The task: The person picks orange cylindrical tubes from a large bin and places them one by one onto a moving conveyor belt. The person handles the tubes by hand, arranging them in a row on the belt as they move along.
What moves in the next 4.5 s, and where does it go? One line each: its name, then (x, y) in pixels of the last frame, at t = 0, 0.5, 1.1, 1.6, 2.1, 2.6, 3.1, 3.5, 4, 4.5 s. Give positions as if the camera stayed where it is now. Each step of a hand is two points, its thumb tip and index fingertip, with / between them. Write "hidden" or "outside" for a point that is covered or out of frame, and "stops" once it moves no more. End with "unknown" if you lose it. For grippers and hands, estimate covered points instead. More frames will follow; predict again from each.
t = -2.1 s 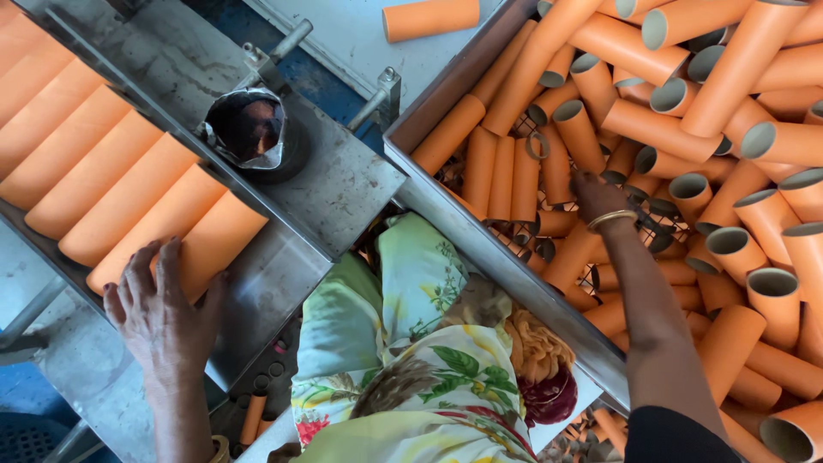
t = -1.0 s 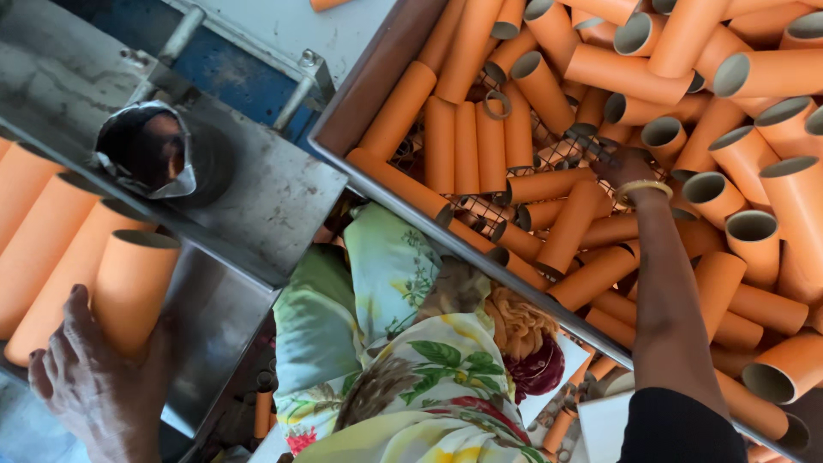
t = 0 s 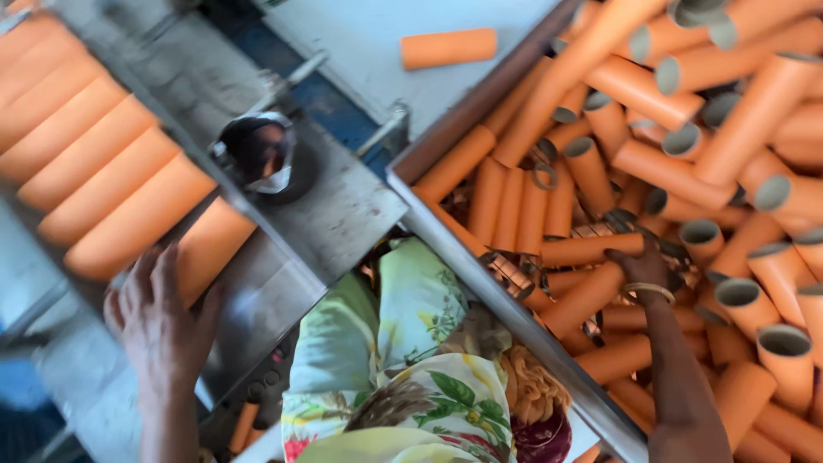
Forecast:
orange cardboard tube: (210, 248) (151, 251) (142, 215) (142, 215) (142, 215) (142, 215) (142, 215) (142, 215) (142, 215) hidden
orange cardboard tube: (592, 248) (559, 251) (439, 263) (230, 227) (189, 225) (209, 250) stops
orange cardboard tube: hidden hidden hidden hidden hidden (445, 313) (174, 213) (196, 217) (133, 198) (133, 198)
orange cardboard tube: hidden hidden hidden (581, 296) (581, 296) (581, 296) (577, 281) (572, 246) (398, 271) (183, 211)
left hand: (220, 286)/(171, 251) (213, 290)/(162, 258) (309, 346)/(255, 282) (226, 268)/(190, 215) (190, 265)/(146, 228) (408, 333)/(421, 270) (187, 267)/(140, 224) (221, 264)/(166, 207) (362, 308)/(366, 241) (204, 262)/(152, 219)
right hand: (607, 251)/(632, 232) (553, 239)/(553, 225) (545, 263)/(549, 257) (572, 208)/(578, 187) (594, 253)/(600, 241) (531, 378)/(533, 358) (534, 300)/(533, 276) (588, 252)/(581, 236) (519, 253)/(515, 218) (511, 272)/(530, 234)

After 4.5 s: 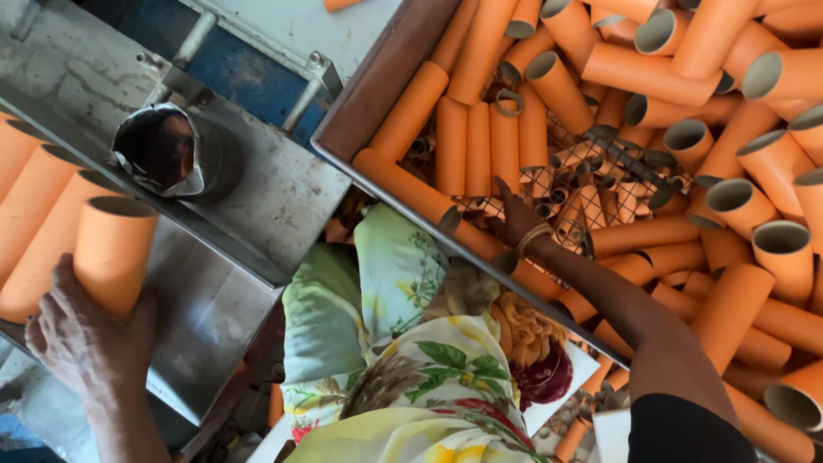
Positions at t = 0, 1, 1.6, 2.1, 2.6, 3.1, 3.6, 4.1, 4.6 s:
orange cardboard tube: (113, 255) (143, 258) (68, 274) (52, 233) stops
orange cardboard tube: hidden (506, 119) (286, 71) (36, 328) (80, 258) (100, 246) (97, 251) (99, 250) (90, 258)
orange cardboard tube: hidden (495, 150) (314, 169) (95, 335) (140, 269) (148, 265) (146, 269) (150, 264) (144, 271)
orange cardboard tube: hidden hidden hidden hidden hidden (401, 186) (401, 186) (401, 186) (388, 172)
left hand: (150, 300)/(72, 275) (160, 293)/(100, 279) (112, 319)/(33, 314) (175, 322)/(73, 290) (166, 294)/(96, 276) (164, 299)/(99, 284) stops
right hand: (486, 219)/(497, 175) (542, 135)/(530, 119) (452, 94)/(428, 94) (156, 252)/(123, 256) (451, 156)/(447, 113) (441, 194)/(466, 152) (457, 219)/(440, 179) (446, 212)/(427, 180) (422, 197)/(410, 178)

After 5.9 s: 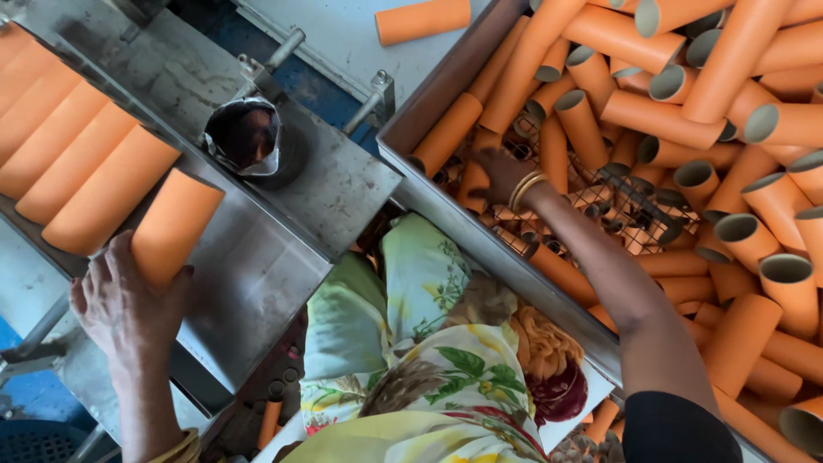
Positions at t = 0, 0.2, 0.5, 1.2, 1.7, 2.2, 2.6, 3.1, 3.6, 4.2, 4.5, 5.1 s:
orange cardboard tube: (174, 228) (180, 222) (181, 218) (93, 138) (93, 138) (93, 138) (93, 138) (93, 138) (93, 138) (93, 138) (93, 138) hidden
orange cardboard tube: hidden hidden hidden (494, 126) (304, 202) (173, 213) (154, 211) (156, 149) stops
orange cardboard tube: (478, 167) (478, 167) (478, 167) (478, 167) (478, 167) (478, 167) (509, 158) (412, 220) (185, 213) (169, 208) (190, 164) (190, 164)
orange cardboard tube: hidden hidden hidden hidden hidden hidden hidden hidden hidden (562, 73) (431, 200) (168, 217)
left hand: (190, 275)/(128, 242) (190, 265)/(130, 231) (189, 261)/(132, 229) (263, 267)/(207, 213) (286, 256)/(247, 189) (173, 258)/(128, 232) (219, 262)/(164, 216) (364, 269)/(356, 200) (185, 259)/(123, 217) (248, 245)/(194, 189) (377, 265)/(336, 192) (177, 261)/(118, 229)
right hand: (470, 195)/(468, 152) (447, 228)/(446, 188) (449, 243)/(449, 208) (498, 144)/(521, 123) (458, 165)/(459, 120) (492, 224)/(512, 185) (541, 160)/(535, 138) (451, 195)/(428, 174) (462, 124)/(481, 86) (559, 116)/(563, 108) (488, 232)/(491, 224) (434, 193)/(413, 168)

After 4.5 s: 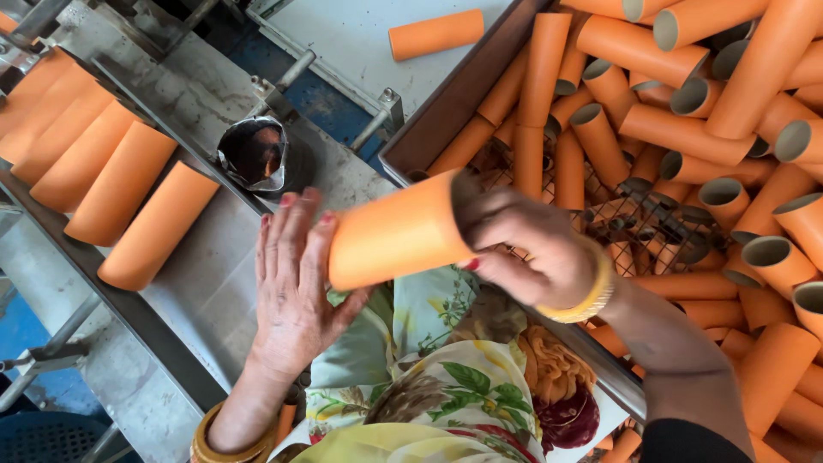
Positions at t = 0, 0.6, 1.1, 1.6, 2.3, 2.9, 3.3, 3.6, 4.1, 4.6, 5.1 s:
orange cardboard tube: (399, 231) (179, 231) (172, 218) (113, 179) (113, 179) (113, 179) (113, 179) (113, 179) (113, 179) hidden hidden
orange cardboard tube: (459, 147) (467, 149) (474, 152) (372, 228) (188, 223) (186, 221) (163, 217) (163, 217) (149, 205) (88, 209) (88, 209)
orange cardboard tube: hidden hidden hidden hidden hidden (545, 138) (451, 166) (313, 214) (188, 221) (98, 256) outside
orange cardboard tube: hidden hidden hidden hidden hidden hidden hidden hidden hidden (548, 113) (207, 293)
left hand: (370, 284)/(325, 214) (189, 272)/(135, 241) (231, 266)/(173, 216) (351, 277)/(322, 205) (197, 269)/(143, 234) (200, 261)/(150, 227) (371, 275)/(315, 198) (302, 254)/(273, 194) (197, 262)/(153, 233) (167, 255)/(111, 242) (132, 324)/(101, 283)
right hand: (474, 257)/(476, 249) (441, 208)/(420, 182) (493, 172)/(500, 162) (439, 236)/(435, 180) (535, 175)/(547, 123) (554, 153)/(556, 140) (533, 206)/(531, 201) (485, 181)/(483, 144) (593, 209)/(601, 207) (574, 129)/(563, 102) (234, 233)/(228, 230)

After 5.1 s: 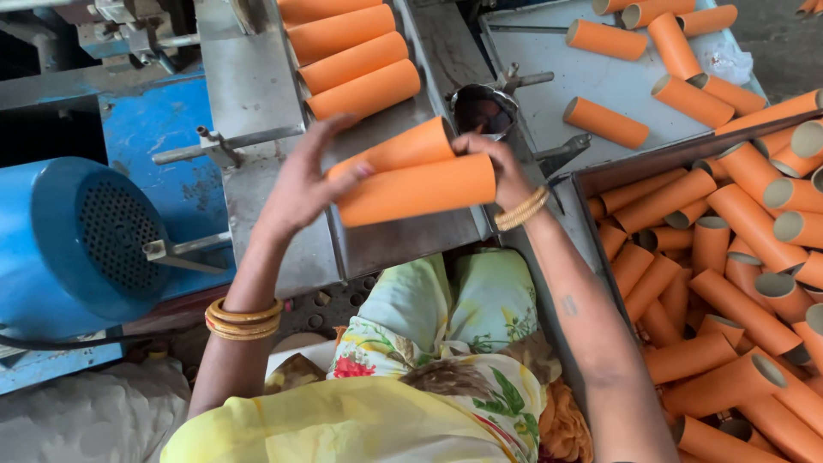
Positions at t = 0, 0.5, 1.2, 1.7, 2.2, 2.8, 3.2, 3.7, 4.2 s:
orange cardboard tube: (392, 152) (373, 114) (344, 39) stops
orange cardboard tube: (418, 190) (404, 148) (409, 112) (398, 118) (390, 118) (389, 109) (348, 73) stops
orange cardboard tube: hidden hidden outside outside outside outside (741, 167) (367, 110) (359, 97)
orange cardboard tube: hidden hidden outside outside outside outside (681, 210) (359, 148) (363, 128)
orange cardboard tube: hidden hidden hidden outside outside (751, 396) (613, 270) (402, 204) (391, 166)
left hand: (363, 171)/(350, 120) (380, 176)/(367, 123) (388, 147)/(383, 100) (368, 157)/(362, 119) (360, 159)/(352, 122) (376, 152)/(364, 118) (373, 160)/(356, 126) (402, 236)/(384, 161) (387, 196)/(371, 127)
right hand: (460, 160)/(452, 154) (481, 186)/(477, 148) (708, 366)/(736, 360) (691, 352)/(725, 325) (702, 367)/(749, 346) (781, 367)/outside (673, 247)/(748, 193) (407, 150)/(428, 113) (418, 115)/(441, 105)

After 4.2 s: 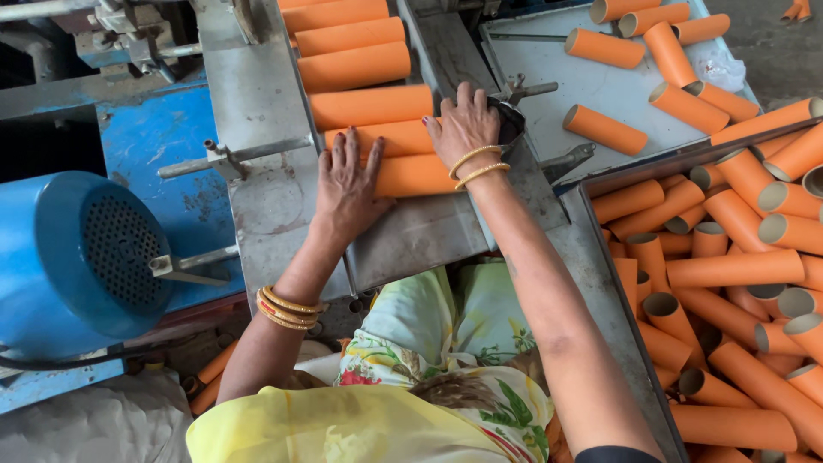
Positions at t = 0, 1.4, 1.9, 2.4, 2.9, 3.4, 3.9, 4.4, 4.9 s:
orange cardboard tube: (379, 139) (443, 70) (443, 70) (443, 70) (443, 70) hidden hidden hidden hidden
orange cardboard tube: (405, 176) (488, 101) (488, 101) (488, 101) (488, 101) (488, 101) (488, 101) (488, 101) hidden
orange cardboard tube: hidden (751, 309) (570, 222) (413, 126) (415, 130) (391, 105) (472, 92) stops
orange cardboard tube: hidden hidden hidden hidden hidden (768, 308) (798, 273) (439, 138) (411, 88)
orange cardboard tube: hidden hidden hidden hidden hidden (692, 269) (705, 356) (596, 347) (582, 319)
left hand: (393, 204)/(378, 135) (420, 185)/(416, 129) (498, 250)/(526, 186) (375, 158)/(372, 116) (385, 157)/(380, 113) (393, 153)/(386, 110) (565, 280)/(610, 203) (384, 168)/(394, 106) (515, 337)/(567, 253)
right hand: (425, 124)/(449, 115) (761, 312)/(772, 295) (662, 236)/(666, 211) (598, 263)/(618, 236) (602, 272)/(627, 264) (658, 285)/(687, 282) (718, 377)/(781, 358) (608, 345)/(634, 321) (603, 340)/(636, 318)

